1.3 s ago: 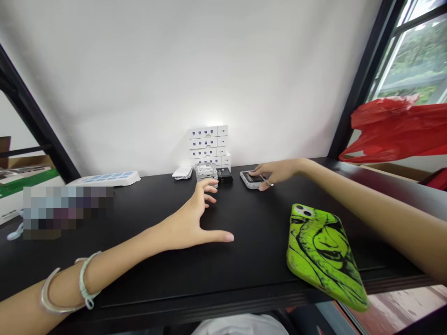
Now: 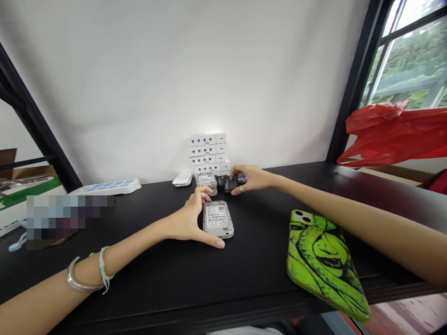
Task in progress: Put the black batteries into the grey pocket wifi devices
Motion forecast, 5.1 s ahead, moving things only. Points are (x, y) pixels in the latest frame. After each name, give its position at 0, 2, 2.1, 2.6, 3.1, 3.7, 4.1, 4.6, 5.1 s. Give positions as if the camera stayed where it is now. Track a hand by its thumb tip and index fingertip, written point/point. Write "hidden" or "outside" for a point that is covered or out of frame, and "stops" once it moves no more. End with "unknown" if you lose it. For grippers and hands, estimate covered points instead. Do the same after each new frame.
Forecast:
grey pocket wifi device: (218, 219) (248, 202) stops
grey pocket wifi device: (205, 180) (225, 220) (224, 220) (219, 220) (217, 220) (233, 175) stops
grey pocket wifi device: hidden (203, 184) (203, 184) (203, 184) (203, 184) (203, 184) (204, 184) (206, 195) (214, 217)
black battery: (235, 182) (249, 190) stops
black battery: (222, 180) hidden (226, 180) (223, 197) (221, 214) (235, 172) stops
left hand: (218, 244)/(212, 194) (232, 243)/(229, 188) (231, 247)/(228, 190) (225, 239)/(213, 181) (227, 236)/(216, 183) (221, 207)/(213, 184) (214, 193)/(205, 169) (211, 212)/(205, 177) (217, 240)/(210, 189)

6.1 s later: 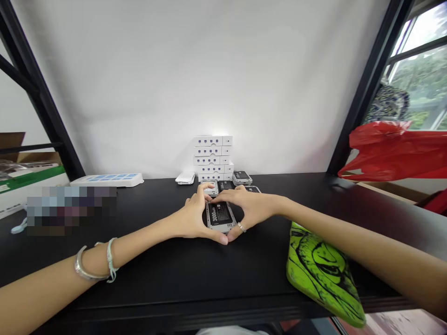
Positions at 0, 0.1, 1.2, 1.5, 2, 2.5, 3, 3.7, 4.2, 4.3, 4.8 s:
grey pocket wifi device: (221, 218) (223, 215) (254, 196) stops
grey pocket wifi device: (209, 189) (209, 189) (212, 211) (214, 215) (216, 214) (215, 214) (215, 212) (236, 181) (241, 174) stops
black battery: (220, 213) (223, 210) (255, 192) stops
black battery: (226, 185) (226, 185) (226, 187) (223, 187) (223, 190) (224, 182) (215, 210) (235, 178) (241, 172) stops
left hand: (225, 237)/(215, 187) (225, 228)/(214, 186) (213, 227)/(214, 183) (216, 236)/(217, 188) (220, 236)/(217, 188) (220, 234)/(214, 184) (221, 228)/(209, 179) (207, 183)/(202, 181) (209, 188)/(203, 183) (209, 188)/(204, 183) (212, 192)/(206, 186)
right hand: (232, 242)/(208, 200) (235, 236)/(212, 197) (228, 196)/(226, 184) (227, 198)/(227, 186) (226, 199)/(222, 184) (226, 196)/(220, 175) (225, 231)/(208, 208) (239, 189)/(236, 175) (243, 181)/(240, 174) (246, 181)/(241, 172) (266, 198)/(254, 184)

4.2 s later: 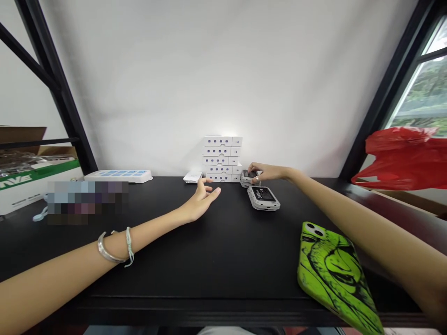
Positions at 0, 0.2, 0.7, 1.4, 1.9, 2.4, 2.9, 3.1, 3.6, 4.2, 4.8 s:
grey pocket wifi device: (265, 206) (265, 206) (265, 206) (265, 206) (265, 206) (265, 206) (265, 206) (265, 206) (263, 201) (260, 200) (242, 225)
grey pocket wifi device: (263, 197) (263, 197) (262, 197) (224, 214) (222, 212) (220, 209) (220, 209) (221, 208) (213, 188) stops
black battery: hidden hidden hidden hidden hidden (263, 197) (262, 197) (262, 197) (261, 197) (256, 196) (238, 220)
black battery: (263, 194) (263, 194) (263, 193) (225, 211) (224, 205) (236, 189) stops
left hand: (219, 188)/(212, 183) (218, 188)/(212, 183) (221, 192)/(214, 186) (232, 235)/(224, 185) (232, 231)/(222, 178) (224, 223)/(210, 177) (225, 224)/(213, 178) (224, 223)/(218, 179) (218, 195)/(212, 170) (231, 201)/(226, 176) (249, 251)/(233, 194)
right hand: (251, 182)/(249, 175) (254, 183)/(249, 173) (276, 201)/(263, 186) (237, 236)/(217, 205) (236, 225)/(218, 192) (233, 185)/(232, 186) (232, 196)/(233, 196) (236, 185)/(232, 184) (273, 212)/(263, 195) (266, 214)/(251, 191) (258, 245)/(233, 210)

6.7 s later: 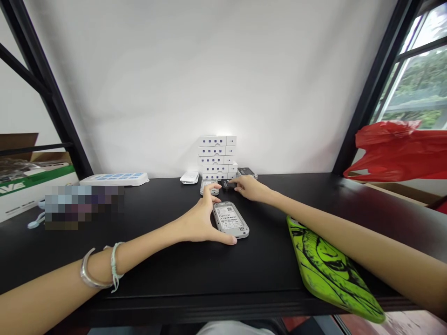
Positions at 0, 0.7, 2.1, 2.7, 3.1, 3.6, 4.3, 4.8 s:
grey pocket wifi device: (230, 220) (211, 183) (209, 184) (209, 184) (209, 184) hidden hidden hidden
grey pocket wifi device: (247, 173) (247, 174) (230, 218) (229, 218) (228, 218) (215, 191) (210, 180) (210, 179)
black battery: (246, 171) (246, 171) (228, 211) (239, 180) (227, 183) stops
left hand: (236, 244)/(220, 189) (210, 191)/(200, 166) (230, 242)/(219, 186) (229, 240)/(215, 187) (228, 240)/(214, 186) (217, 206)/(202, 172) (213, 187)/(200, 164) (211, 188)/(199, 160)
right hand: (237, 187)/(228, 184) (246, 183)/(242, 160) (235, 239)/(227, 202) (237, 181)/(237, 180) (234, 190)/(228, 186) (233, 193)/(225, 186) (232, 185)/(233, 189) (241, 186)/(241, 163)

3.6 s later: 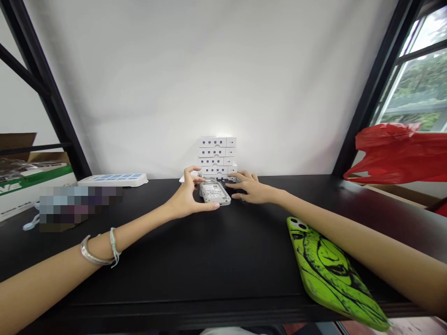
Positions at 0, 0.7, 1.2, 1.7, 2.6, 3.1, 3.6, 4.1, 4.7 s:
grey pocket wifi device: (245, 176) (245, 176) (245, 178) (253, 179) (250, 193) (225, 218) (227, 222) (228, 222) (227, 217)
grey pocket wifi device: (214, 193) (209, 181) stops
black battery: hidden hidden (244, 176) (252, 176) (252, 192) (225, 214) (226, 217) (226, 207) (227, 182)
left hand: (217, 207)/(202, 173) (212, 188)/(199, 165) (210, 189)/(199, 161) (214, 198)/(206, 166) (218, 209)/(222, 193) (225, 236)/(222, 194) (228, 243)/(227, 202) (230, 235)/(224, 202) (228, 236)/(220, 194)
right hand: (233, 194)/(225, 187) (232, 186)/(233, 190) (241, 188)/(241, 164) (249, 184)/(251, 171) (258, 204)/(242, 179) (242, 218)/(226, 218) (223, 215)/(224, 205) (227, 216)/(220, 191) (226, 185)/(225, 184)

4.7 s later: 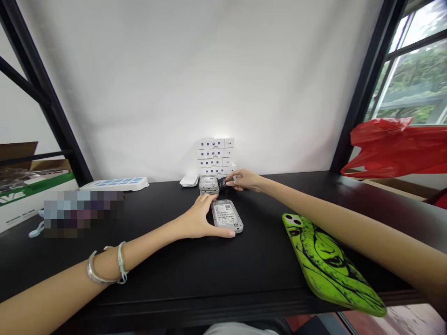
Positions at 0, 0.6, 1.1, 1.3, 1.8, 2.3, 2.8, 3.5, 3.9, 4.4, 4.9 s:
grey pocket wifi device: hidden hidden hidden (247, 182) (228, 217) (228, 220) (227, 218) (224, 207) (210, 176) stops
grey pocket wifi device: (227, 216) (221, 206) (208, 178) stops
black battery: hidden hidden hidden (247, 179) (227, 212) (225, 214) (232, 181) (227, 181) stops
left hand: (230, 235)/(220, 195) (226, 220)/(215, 177) (214, 184)/(207, 164) (212, 183)/(207, 162) (229, 240)/(222, 190) (228, 239)/(219, 188) (228, 238)/(216, 189) (226, 221)/(212, 178) (212, 178)/(199, 159) (197, 186)/(193, 195) (209, 170)/(196, 179)

